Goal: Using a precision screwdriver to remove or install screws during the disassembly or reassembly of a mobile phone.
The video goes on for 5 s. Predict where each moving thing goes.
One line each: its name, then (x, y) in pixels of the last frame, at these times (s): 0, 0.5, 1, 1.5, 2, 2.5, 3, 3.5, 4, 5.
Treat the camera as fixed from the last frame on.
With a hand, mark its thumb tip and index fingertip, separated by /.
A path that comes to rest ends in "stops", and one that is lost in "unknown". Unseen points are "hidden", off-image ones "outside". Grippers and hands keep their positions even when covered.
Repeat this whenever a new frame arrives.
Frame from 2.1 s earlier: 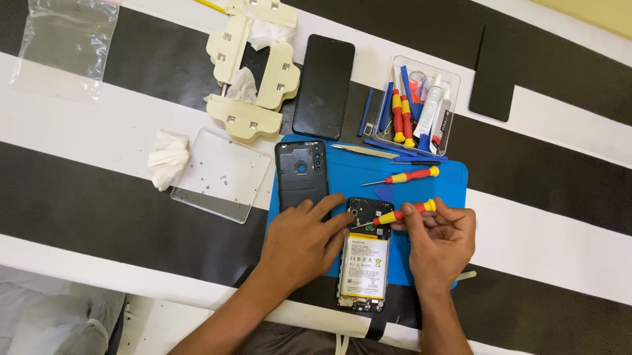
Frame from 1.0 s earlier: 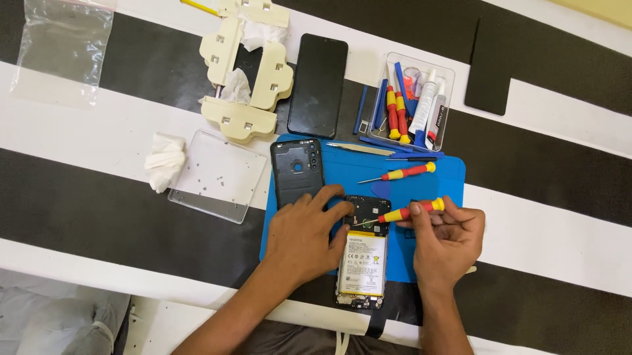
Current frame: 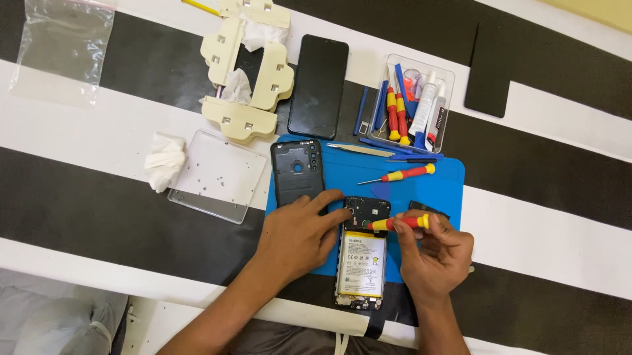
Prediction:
red and yellow precision screwdriver: (393, 224) (390, 227) (370, 235) (361, 228) (366, 220) (363, 223) (363, 218) (369, 219) (372, 211) (367, 223)
right hand: (397, 227)/(430, 222) (393, 232)/(421, 216) (368, 251)/(379, 237) (362, 231)/(361, 225) (358, 239)/(368, 215) (359, 235)/(365, 220) (355, 232)/(364, 211) (362, 225)/(376, 215) (368, 231)/(380, 197) (368, 219)/(364, 225)

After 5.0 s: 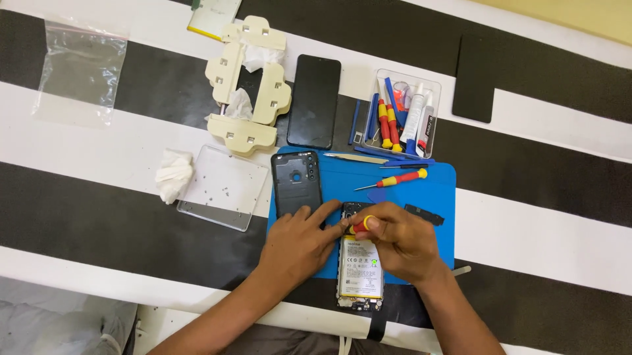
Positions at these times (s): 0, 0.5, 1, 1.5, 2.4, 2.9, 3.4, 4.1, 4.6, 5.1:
red and yellow precision screwdriver: (362, 225) (373, 225) (259, 181) (247, 180) (417, 204) (404, 203) stops
left hand: (328, 225)/(345, 222) (329, 231)/(347, 222) (330, 231)/(323, 237) (331, 233)/(320, 246) (328, 226)/(333, 210) stops
right hand: (363, 222)/(359, 227) (370, 231)/(393, 215) (258, 177)/(267, 164) (248, 173)/(257, 160) (437, 198)/(468, 204) (421, 197)/(440, 201) (422, 195)/(439, 194) (422, 196)/(437, 191) (422, 197)/(436, 193) (423, 196)/(439, 198)

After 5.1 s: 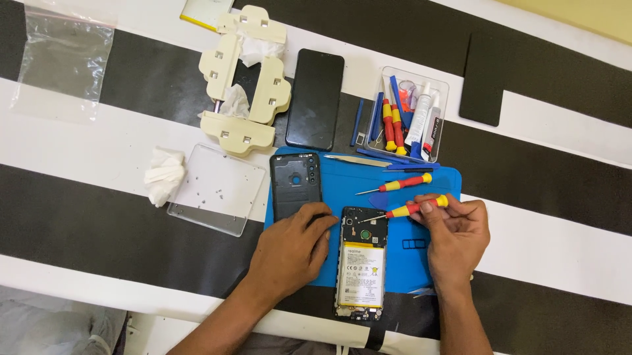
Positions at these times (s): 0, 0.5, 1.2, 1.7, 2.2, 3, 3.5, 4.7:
red and yellow precision screwdriver: (408, 210) (406, 212) (373, 229) (385, 213) (382, 216) (381, 222) (380, 218) (376, 214)
right hand: (428, 203)/(445, 206) (423, 211)/(446, 215) (371, 245)/(378, 229) (386, 231)/(399, 211) (373, 236)/(396, 215) (393, 226)/(391, 222) (379, 226)/(390, 218) (375, 219)/(383, 214)

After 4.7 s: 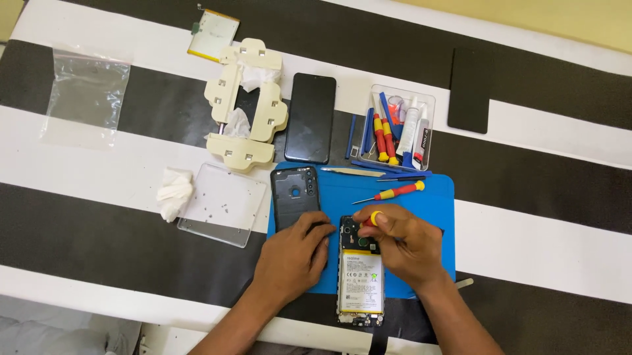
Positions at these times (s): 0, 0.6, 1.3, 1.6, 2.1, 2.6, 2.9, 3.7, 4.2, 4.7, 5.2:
red and yellow precision screwdriver: (369, 221) (383, 217) (252, 204) (251, 202) (250, 203) (372, 213) (416, 215) (404, 195) (406, 198) (411, 193) (406, 199)
left hand: (327, 241)/(332, 228) (327, 241)/(332, 228) (322, 249)/(322, 232) (323, 248)/(321, 234) (323, 250)/(320, 240) (327, 241)/(331, 228) stops
right hand: (369, 226)/(375, 220) (385, 222)/(396, 214) (251, 205)/(266, 192) (251, 204)/(264, 190) (249, 205)/(261, 189) (384, 215)/(418, 208) (431, 212)/(458, 201) (417, 197)/(444, 194) (417, 199)/(445, 201) (422, 198)/(448, 199) (416, 201)/(444, 201)

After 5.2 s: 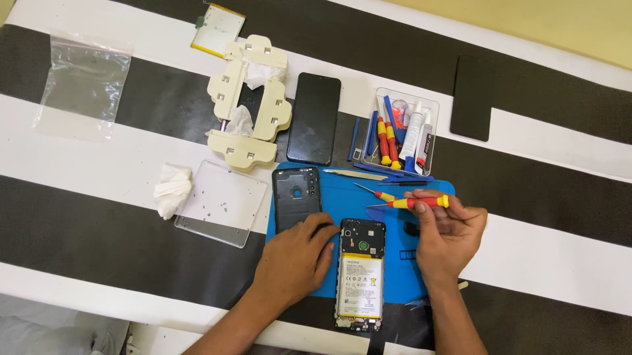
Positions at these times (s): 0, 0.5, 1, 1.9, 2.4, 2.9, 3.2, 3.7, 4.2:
red and yellow precision screwdriver: (410, 203) (408, 202) (414, 203) (388, 218) (387, 217) (386, 218) (387, 222) (352, 242) (364, 225)
right hand: (420, 206)/(448, 207) (419, 205)/(445, 205) (426, 206)/(453, 205) (400, 215)/(420, 208) (397, 214)/(418, 207) (397, 217)/(419, 212) (392, 227)/(418, 222) (354, 253)/(343, 241) (368, 232)/(371, 216)

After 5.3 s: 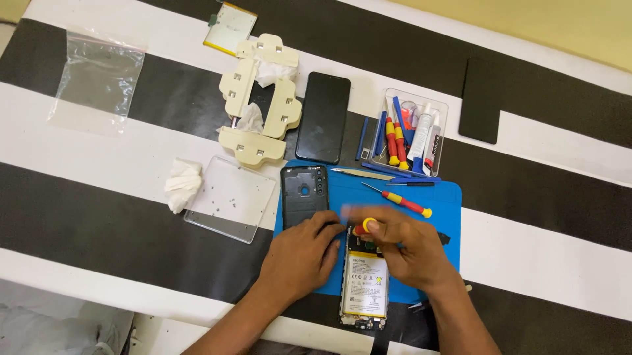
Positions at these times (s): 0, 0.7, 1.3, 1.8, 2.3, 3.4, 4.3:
red and yellow precision screwdriver: (362, 228) (362, 229) (361, 231) (362, 227) (364, 227) (349, 198) (266, 183)
left hand: (338, 243)/(341, 226) (337, 243)/(341, 227) (337, 243)/(341, 226) (339, 244)/(341, 227) (337, 242)/(342, 225) (337, 244)/(340, 226) (334, 248)/(327, 250)
right hand: (374, 234)/(367, 223) (349, 252)/(369, 233) (351, 246)/(366, 237) (370, 232)/(360, 223) (372, 235)/(363, 222) (346, 203)/(337, 195) (263, 187)/(270, 170)

